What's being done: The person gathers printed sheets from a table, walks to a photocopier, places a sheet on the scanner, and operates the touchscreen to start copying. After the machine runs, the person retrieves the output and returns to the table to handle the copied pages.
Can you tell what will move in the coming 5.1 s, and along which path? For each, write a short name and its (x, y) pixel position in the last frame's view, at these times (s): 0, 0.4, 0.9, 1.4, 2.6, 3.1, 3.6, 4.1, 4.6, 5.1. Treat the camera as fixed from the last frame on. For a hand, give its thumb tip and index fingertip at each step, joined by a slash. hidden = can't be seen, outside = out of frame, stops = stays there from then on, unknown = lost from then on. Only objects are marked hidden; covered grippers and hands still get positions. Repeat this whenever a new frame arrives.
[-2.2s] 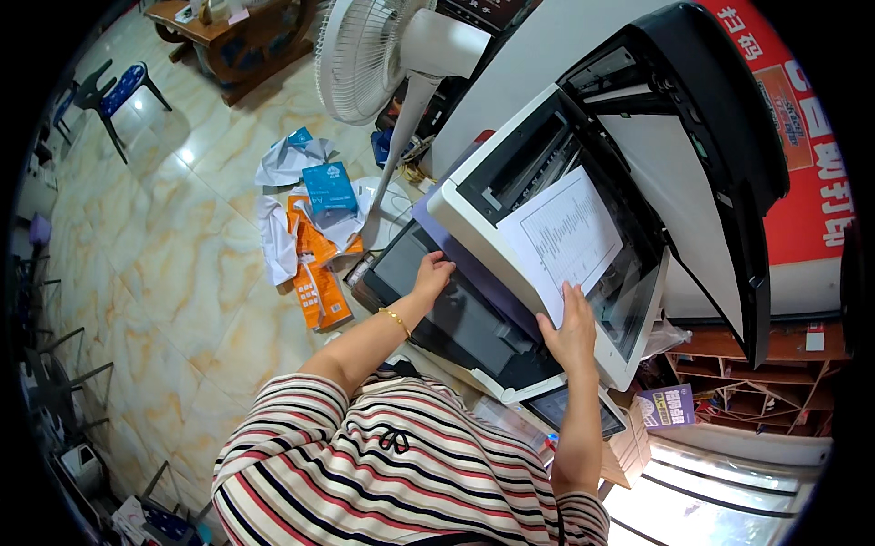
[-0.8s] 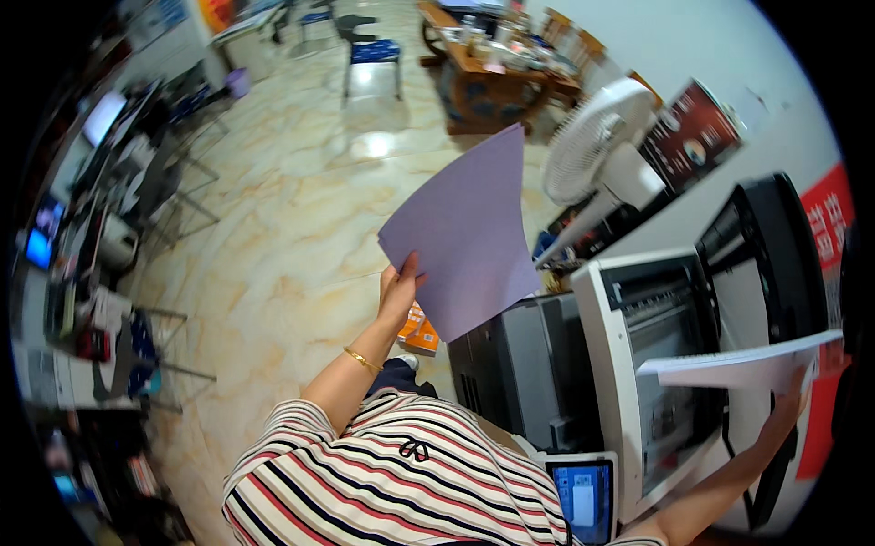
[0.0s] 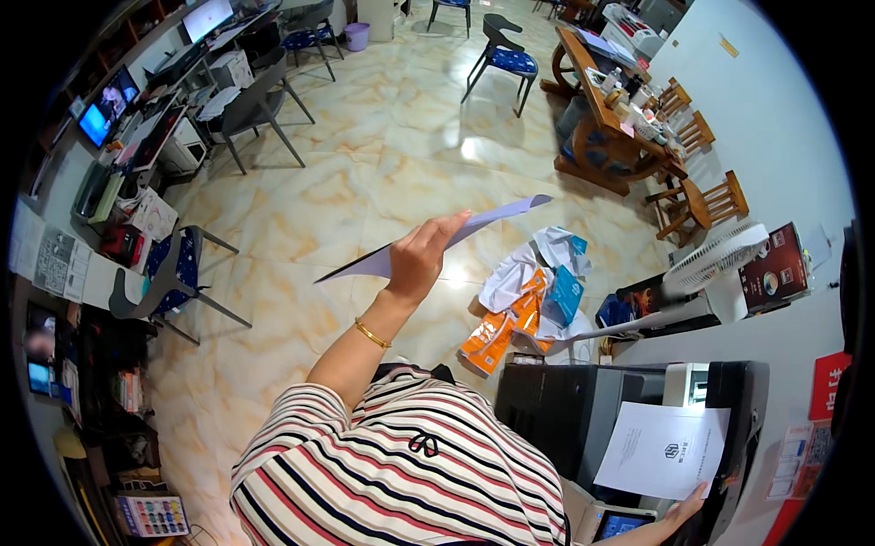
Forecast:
white printed document: (664, 450) (639, 434) (572, 198) (480, 69) (496, 0) (518, 1) (555, 9) (585, 24) (613, 36) (621, 43)
large purple printed cover sheets: (437, 239) (416, 179) (394, 107) (397, 66) outside outside outside outside outside (608, 9)
black photocopier lid: (731, 437) (723, 407) (753, 336) hidden hidden hidden hidden hidden hidden hidden
left hand: (446, 231)/(463, 216) (387, 167)/(389, 159) (359, 90)/(352, 89) (373, 53)/(366, 55) outside outside outside outside outside outside
right hand: (707, 482)/(703, 477) (669, 410)/(679, 406) (556, 189)/(557, 190) (511, 60)/(512, 61) outside (527, 5)/(526, 6) (556, 12)/(557, 15) (579, 32)/(579, 33) (611, 43)/(610, 44) (613, 51)/(611, 51)

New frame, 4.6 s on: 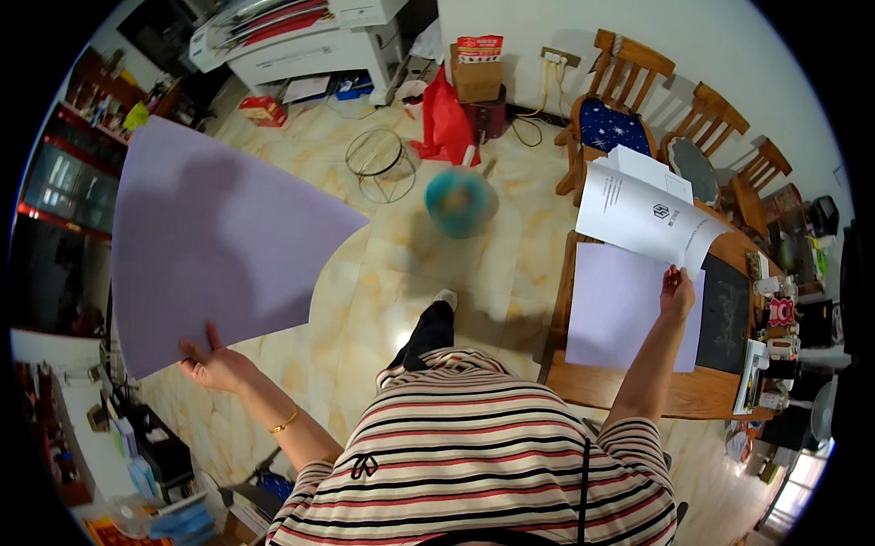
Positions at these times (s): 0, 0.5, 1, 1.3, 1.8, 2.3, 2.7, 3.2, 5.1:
white printed document: (647, 214) (656, 198) (652, 205) stops
large purple printed cover sheets: (219, 246) (343, 49) outside outside (635, 29) (694, 93) (758, 120) (754, 152) (762, 162)
left hand: (183, 345)/(177, 336) (274, 87)/(269, 83) outside outside outside (676, 103)/(684, 99) (676, 129)/(683, 136) (722, 90)/(729, 104) (742, 137)/(743, 133)
right hand: (683, 269)/(679, 268) (684, 267)/(681, 270) (684, 261)/(680, 265) (685, 257)/(681, 261) (705, 247)/(704, 260) (733, 122)/(731, 132) (762, 121)/(767, 125) (753, 233)/(766, 239) (775, 187)/(777, 187)

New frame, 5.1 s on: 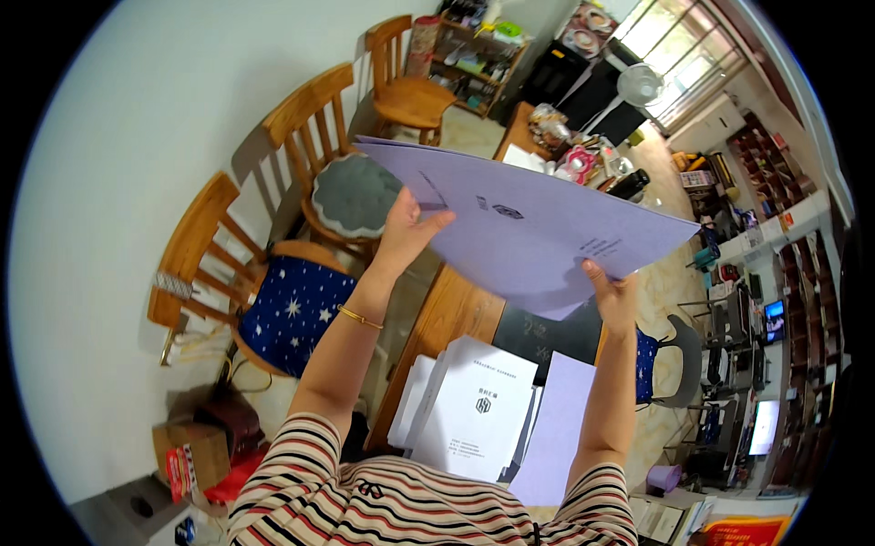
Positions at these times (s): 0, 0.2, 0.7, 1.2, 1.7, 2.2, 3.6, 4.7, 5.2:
large purple printed cover sheets: (526, 225) (556, 217) (524, 275) (529, 282) (527, 255) (472, 255) (427, 410) (448, 387) (455, 390)
left hand: (448, 210)/(431, 182) (476, 197)/(468, 186) (452, 257)/(445, 244) (458, 253)/(453, 243) (406, 234)/(369, 203) (391, 264)/(386, 255) (332, 338)/(349, 341) (399, 431)/(403, 422) (395, 435)/(394, 426)
right hand: (589, 261)/(587, 251) (581, 270)/(580, 264) (541, 304)/(543, 299) (606, 291)/(609, 276) (640, 289)/(640, 278) (550, 305)/(554, 298) (531, 428)/(532, 418) (510, 346)/(510, 339) (510, 352)/(509, 341)

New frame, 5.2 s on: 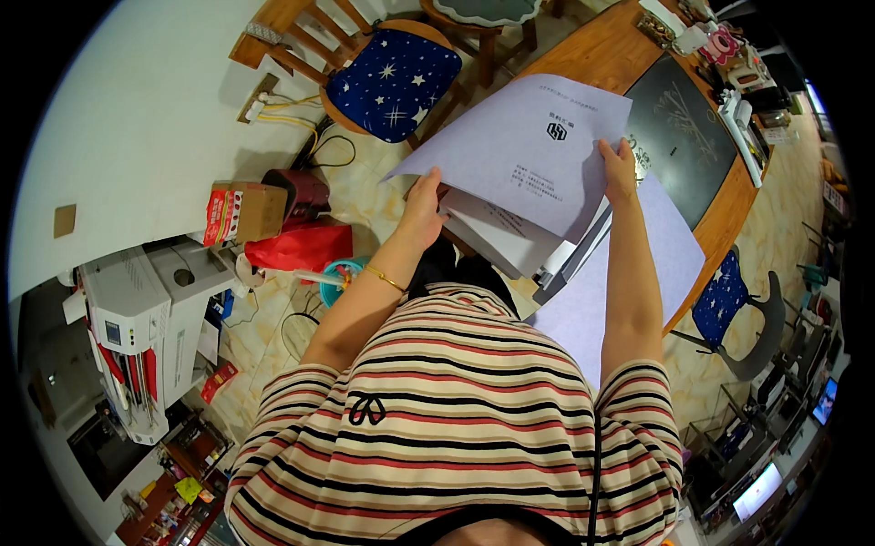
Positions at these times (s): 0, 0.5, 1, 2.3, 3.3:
large purple printed cover sheets: (522, 150) (500, 172) (509, 172) (398, 115) (607, 28)
left hand: (434, 169)/(441, 169) (427, 183)/(429, 178) (488, 219)/(489, 217) (314, 101)/(335, 111) (532, 43)/(533, 30)
right hand: (598, 142)/(601, 134) (574, 198)/(588, 194) (573, 198)/(614, 197) (471, 133)/(470, 147) (622, 98)/(639, 94)

